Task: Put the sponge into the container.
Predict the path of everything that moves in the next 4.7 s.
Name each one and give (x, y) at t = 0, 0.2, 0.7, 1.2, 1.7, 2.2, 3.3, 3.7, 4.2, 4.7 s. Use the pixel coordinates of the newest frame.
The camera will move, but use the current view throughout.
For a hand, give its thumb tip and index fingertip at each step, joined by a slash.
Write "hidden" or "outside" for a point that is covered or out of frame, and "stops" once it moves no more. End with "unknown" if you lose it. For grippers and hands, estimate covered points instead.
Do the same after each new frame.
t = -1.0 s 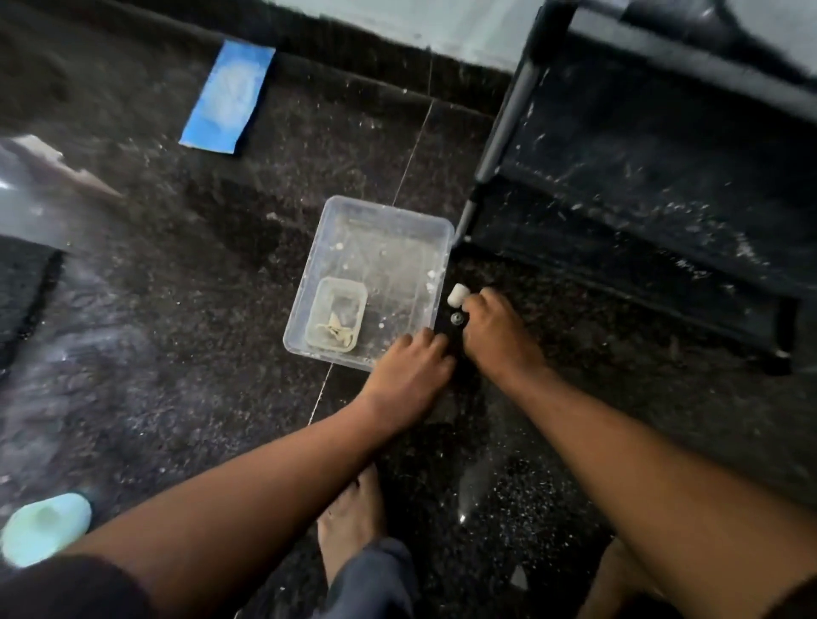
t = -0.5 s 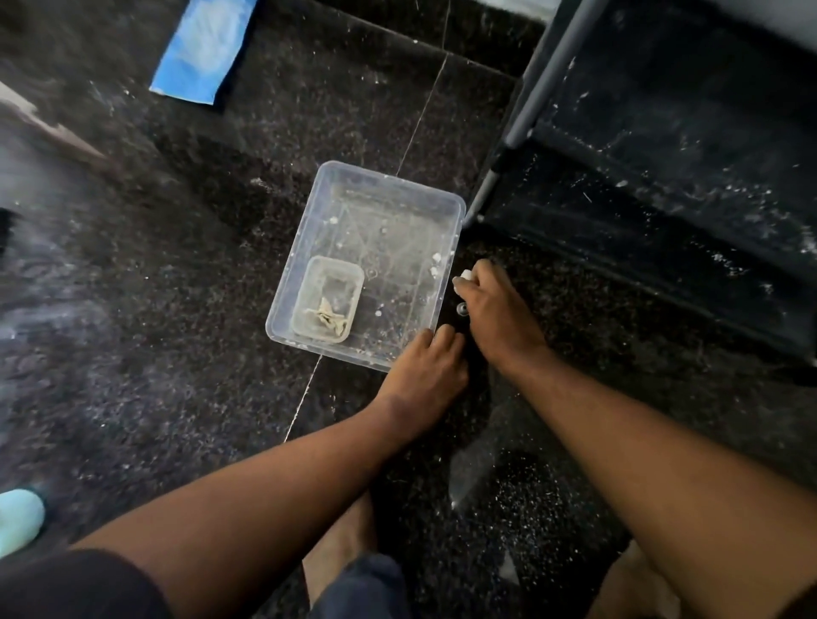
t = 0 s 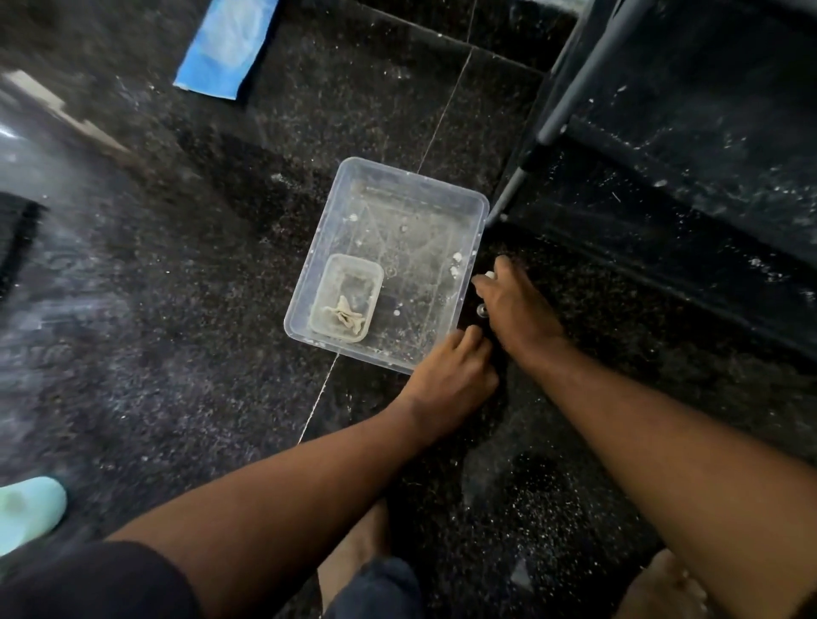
small white cylindrical piece: (489, 276) (488, 283) (487, 302) (412, 342) hidden hidden hidden (407, 343) stops
left hand: (477, 378)/(472, 380) (454, 352)/(458, 329) (380, 345)/(380, 345) (381, 341)/(379, 341) (396, 331)/(417, 311) (424, 315)/(437, 295) (405, 342)/(411, 334) (399, 350)/(399, 337) (392, 318)/(392, 314) (389, 340)/(395, 330)
right hand: (491, 288)/(481, 283) (489, 292)/(488, 288) (490, 318)/(498, 303) (413, 336)/(424, 332) (455, 320)/(458, 323) (478, 318)/(478, 320) (415, 316)/(418, 315) (430, 313)/(427, 315) (425, 320)/(421, 321) (438, 341)/(430, 338)

